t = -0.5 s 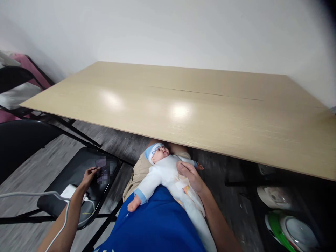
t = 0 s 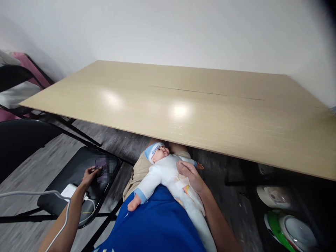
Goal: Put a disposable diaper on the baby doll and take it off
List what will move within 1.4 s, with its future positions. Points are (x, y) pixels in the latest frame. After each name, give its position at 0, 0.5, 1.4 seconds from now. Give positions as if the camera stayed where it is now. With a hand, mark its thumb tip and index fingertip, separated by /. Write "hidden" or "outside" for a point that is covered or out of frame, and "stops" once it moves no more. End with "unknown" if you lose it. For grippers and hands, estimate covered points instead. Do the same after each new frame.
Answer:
white disposable diaper: (188, 193) (189, 191) (196, 192)
right hand: (178, 163)/(184, 172) (190, 170)/(194, 179) (197, 170)/(196, 172)

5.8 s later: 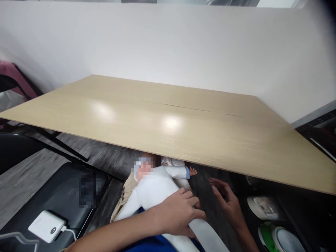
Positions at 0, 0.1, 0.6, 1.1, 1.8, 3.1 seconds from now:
baby doll in white outfit: (164, 197) (164, 198) (162, 198) (160, 210) (183, 174) (182, 109)
left hand: (199, 234)/(205, 218) (199, 233)/(205, 218) (199, 250)/(206, 222) (139, 214)/(136, 186) (154, 164)/(156, 154) (166, 101)/(160, 97)
right hand: (213, 185)/(211, 179) (206, 188)/(203, 177) (171, 177)/(167, 169) (172, 183)/(168, 175) (212, 162)/(209, 154) (202, 110)/(203, 106)

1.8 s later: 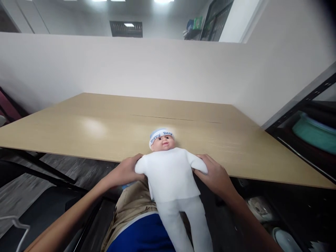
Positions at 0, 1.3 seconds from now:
baby doll in white outfit: (172, 182) (169, 120)
left hand: (143, 175)/(146, 164) (154, 113)/(149, 110)
right hand: (197, 167)/(194, 160) (186, 119)/(188, 116)

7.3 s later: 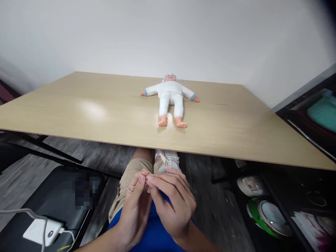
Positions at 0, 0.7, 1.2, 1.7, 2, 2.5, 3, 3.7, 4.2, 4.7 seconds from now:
white disposable diaper: (168, 160) (168, 160) (168, 160) (168, 160) (168, 160) (168, 160) (168, 160) (168, 160) (168, 160) (170, 153)
left hand: (143, 175)/(146, 178) (150, 179)/(152, 185) (156, 179)/(154, 191) (154, 174)/(154, 181) (155, 176)/(157, 181) (156, 180)/(156, 189) (155, 177)/(157, 184) (156, 173)/(157, 174) (154, 163)/(151, 171) (153, 154)/(153, 162)
right hand: (154, 179)/(148, 180) (156, 180)/(152, 177) (163, 178)/(160, 183) (167, 176)/(163, 178) (166, 180)/(160, 180) (167, 179)/(161, 178) (164, 176)/(163, 172) (167, 165)/(165, 173) (182, 162)/(183, 161) (177, 159)/(176, 162)

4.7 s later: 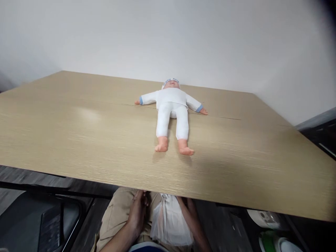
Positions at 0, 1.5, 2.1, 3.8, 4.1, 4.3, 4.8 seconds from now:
baby doll in white outfit: (172, 105) (172, 105) (172, 105) (174, 92) (171, 94) (172, 94) (171, 104)
white disposable diaper: (169, 218) hidden (160, 251) hidden (168, 130) stops
left hand: (146, 186)/(146, 193) (166, 243)/(156, 216) (156, 235)/(156, 211) (191, 92)/(195, 82) (188, 99)/(193, 86) (185, 110)/(190, 96) (154, 129)/(163, 122)
right hand: (177, 192)/(176, 191) (196, 233)/(204, 213) (161, 177)/(164, 157) unknown

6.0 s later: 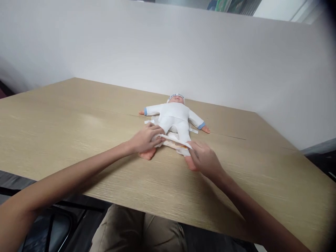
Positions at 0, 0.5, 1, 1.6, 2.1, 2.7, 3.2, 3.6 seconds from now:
white disposable diaper: (171, 141) (175, 120) (175, 136) (177, 141) (175, 141) stops
left hand: (165, 140)/(165, 138) (171, 103)/(170, 108) (168, 117)/(165, 122) (188, 124)/(187, 123) (192, 142)/(190, 127) (191, 141)/(189, 125) stops
right hand: (190, 148)/(184, 147) (186, 111)/(183, 115) unknown

